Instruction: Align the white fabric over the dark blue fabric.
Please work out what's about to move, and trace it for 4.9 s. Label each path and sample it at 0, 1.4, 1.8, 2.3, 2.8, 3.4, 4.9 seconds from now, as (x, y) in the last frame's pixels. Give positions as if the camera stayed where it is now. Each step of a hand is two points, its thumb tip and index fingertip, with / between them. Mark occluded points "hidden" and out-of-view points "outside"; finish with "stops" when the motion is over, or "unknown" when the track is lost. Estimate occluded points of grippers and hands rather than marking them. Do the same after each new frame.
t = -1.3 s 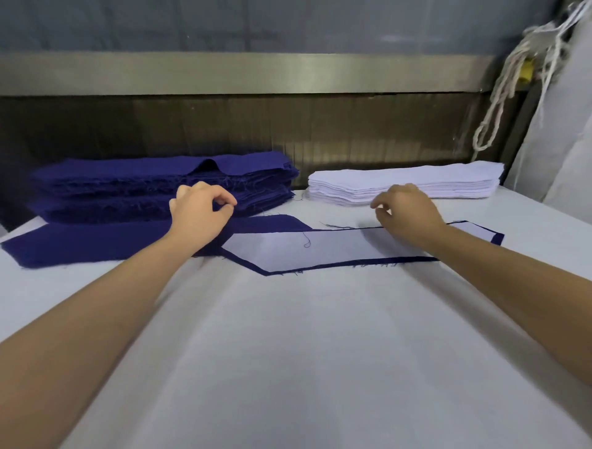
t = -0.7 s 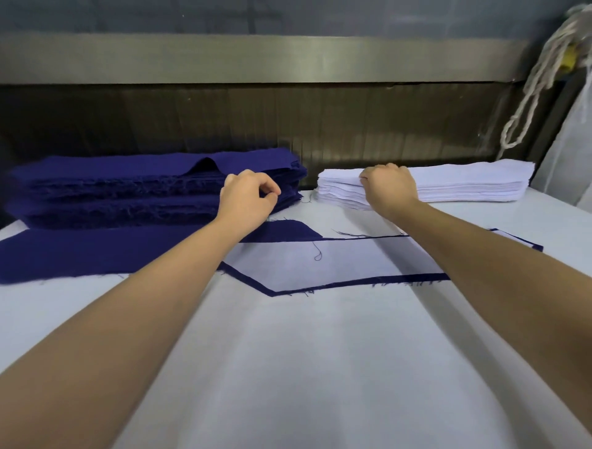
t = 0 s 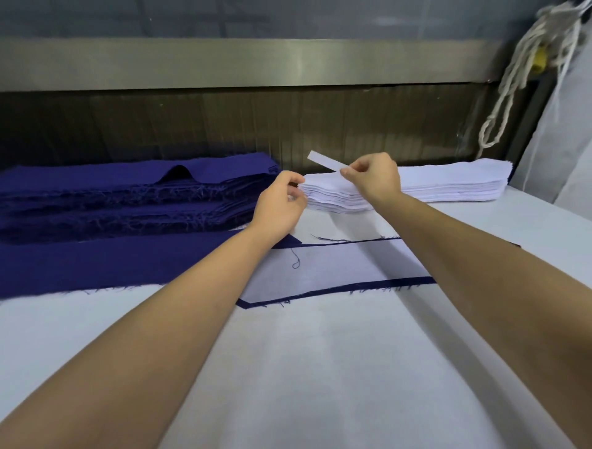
white fabric strip: (409, 171) (342, 224) (345, 260) (345, 269) (351, 268) (348, 273) (336, 281)
left hand: (303, 194)/(305, 179) (248, 231)/(253, 213) (225, 243)/(238, 237) (224, 252)/(231, 246) (223, 252)/(233, 252) (225, 261)/(234, 252) (185, 206)/(181, 203)
right hand: (343, 169)/(345, 176) (427, 203)/(416, 200) (464, 231)/(452, 225) (494, 237)/(465, 238) (486, 231)/(474, 221) (487, 245)/(466, 239) (321, 222)/(311, 212)

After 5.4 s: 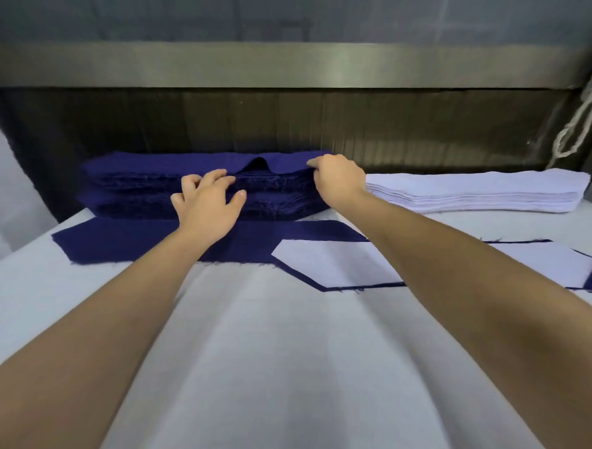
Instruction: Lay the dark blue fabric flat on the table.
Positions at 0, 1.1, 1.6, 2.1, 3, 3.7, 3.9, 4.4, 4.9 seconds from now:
dark blue fabric strip: (211, 163) (283, 187) (384, 250) (411, 258) (414, 262) (411, 264) (409, 262) (409, 261) (385, 241)
left hand: (242, 187)/(231, 173) (251, 200)/(259, 194) (239, 223)/(265, 215) (273, 236)/(284, 235) (274, 253)/(303, 249) (284, 241)/(303, 244) (294, 248)/(294, 221) (297, 249)/(313, 222) (266, 220)/(256, 176)
right hand: (324, 166)/(307, 155) (415, 175)/(407, 191) (526, 240)/(506, 235) (568, 239)/(539, 235) (579, 250)/(554, 237) (571, 254)/(554, 253) (583, 251)/(558, 242) (563, 249)/(571, 248) (543, 223)/(545, 211)

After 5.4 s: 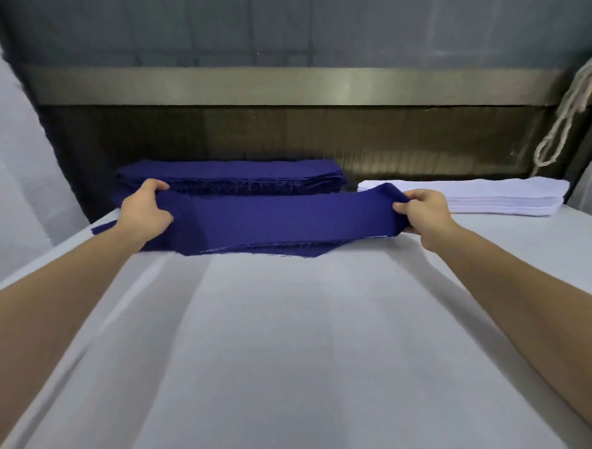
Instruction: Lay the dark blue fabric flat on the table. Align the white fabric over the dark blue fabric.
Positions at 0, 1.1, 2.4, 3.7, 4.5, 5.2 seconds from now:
dark blue fabric strip: (273, 220) (239, 232) (232, 233) stops
dark blue fabric strip: (231, 169) (231, 169) (242, 164) (393, 247) (416, 259) (418, 260)
left hand: (167, 216)/(164, 186) (135, 215)/(148, 208) (240, 165)/(237, 162) (350, 252)/(361, 245) (382, 270)/(388, 251) (384, 196)/(382, 188)
right hand: (396, 206)/(395, 199) (334, 202)/(332, 180) (317, 155)/(318, 155) (500, 237)/(511, 243) (440, 242)/(447, 234) (410, 200)/(405, 199)

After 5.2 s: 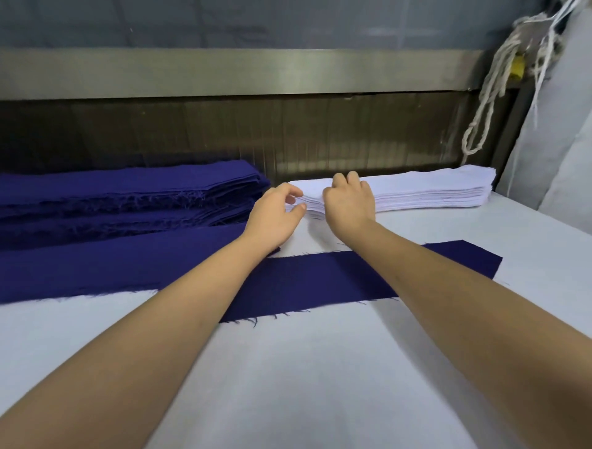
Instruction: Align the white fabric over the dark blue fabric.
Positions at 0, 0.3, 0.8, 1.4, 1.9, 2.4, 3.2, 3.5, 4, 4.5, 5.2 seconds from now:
white fabric strip: (393, 182) (391, 183) (391, 182) (389, 181) (383, 185) (357, 188) (323, 256) (322, 265) (324, 273) (323, 276) (324, 280)
left hand: (303, 201)/(303, 191) (293, 194)/(293, 186) (298, 183)/(297, 177) (304, 179)/(301, 162) (281, 175)/(295, 183) (272, 205)/(268, 186) (218, 257)/(220, 244) (206, 252)/(208, 247) (202, 262)/(208, 251) (209, 276)/(210, 274) (209, 281)/(216, 272)
right hand: (337, 202)/(333, 201) (342, 199)/(333, 198) (356, 203)/(341, 198) (330, 171)/(329, 174) (295, 187)/(296, 177) (384, 197)/(372, 191) (455, 239)/(433, 238) (449, 231)/(438, 233) (454, 250)/(436, 243) (452, 250)/(437, 250) (461, 255)/(435, 254)

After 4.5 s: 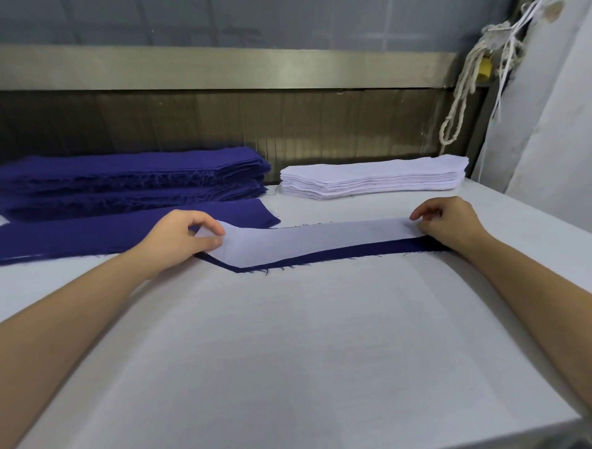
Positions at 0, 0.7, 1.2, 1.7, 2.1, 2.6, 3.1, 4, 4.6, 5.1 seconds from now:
white fabric strip: (373, 169) (373, 169) (373, 169) (373, 169) (373, 169) (373, 169) (373, 169) (370, 167) (349, 178) (325, 184)
left hand: (222, 240)/(224, 237) (222, 244)/(229, 235) (220, 249)/(229, 236) (220, 245)/(227, 236) (207, 231)/(219, 227) (209, 231)/(220, 228) (239, 201)/(248, 201) (242, 209)/(249, 205) (257, 203)/(262, 165) (236, 171)/(250, 185)
right hand: (424, 221)/(412, 220) (431, 224)/(410, 224) (432, 226)/(413, 229) (447, 206)/(429, 212) (445, 218)/(433, 207) (418, 215)/(409, 210) (327, 177)/(325, 174) (317, 165)/(316, 172) (266, 194)/(265, 190) (349, 180)/(340, 177)

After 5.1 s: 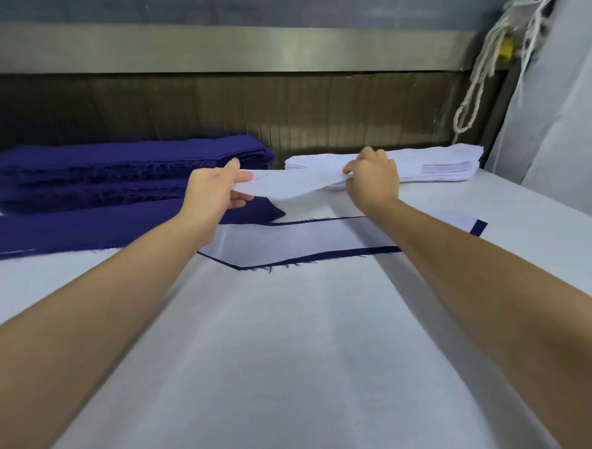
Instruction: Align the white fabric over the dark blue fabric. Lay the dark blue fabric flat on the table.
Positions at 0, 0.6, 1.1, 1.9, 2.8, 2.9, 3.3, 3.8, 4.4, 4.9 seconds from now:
white fabric strip: (333, 175) (323, 205) (324, 229) (323, 228) (328, 234) (328, 235) (328, 234) (329, 233) (321, 242) (321, 242)
left hand: (238, 161)/(253, 175) (222, 223)/(231, 210) (219, 224)/(230, 215) (221, 223)/(227, 216) (222, 237)/(232, 226) (223, 239)/(231, 227) (223, 239)/(232, 223) (210, 231)/(224, 221) (201, 202)/(209, 191) (180, 160)/(182, 151)
right hand: (359, 171)/(349, 167) (419, 181)/(408, 185) (424, 197)/(438, 178) (444, 214)/(425, 191) (447, 225)/(447, 217) (450, 226)/(446, 218) (450, 226)/(444, 218) (458, 213)/(452, 213) (384, 197)/(378, 190) (218, 149)/(214, 134)

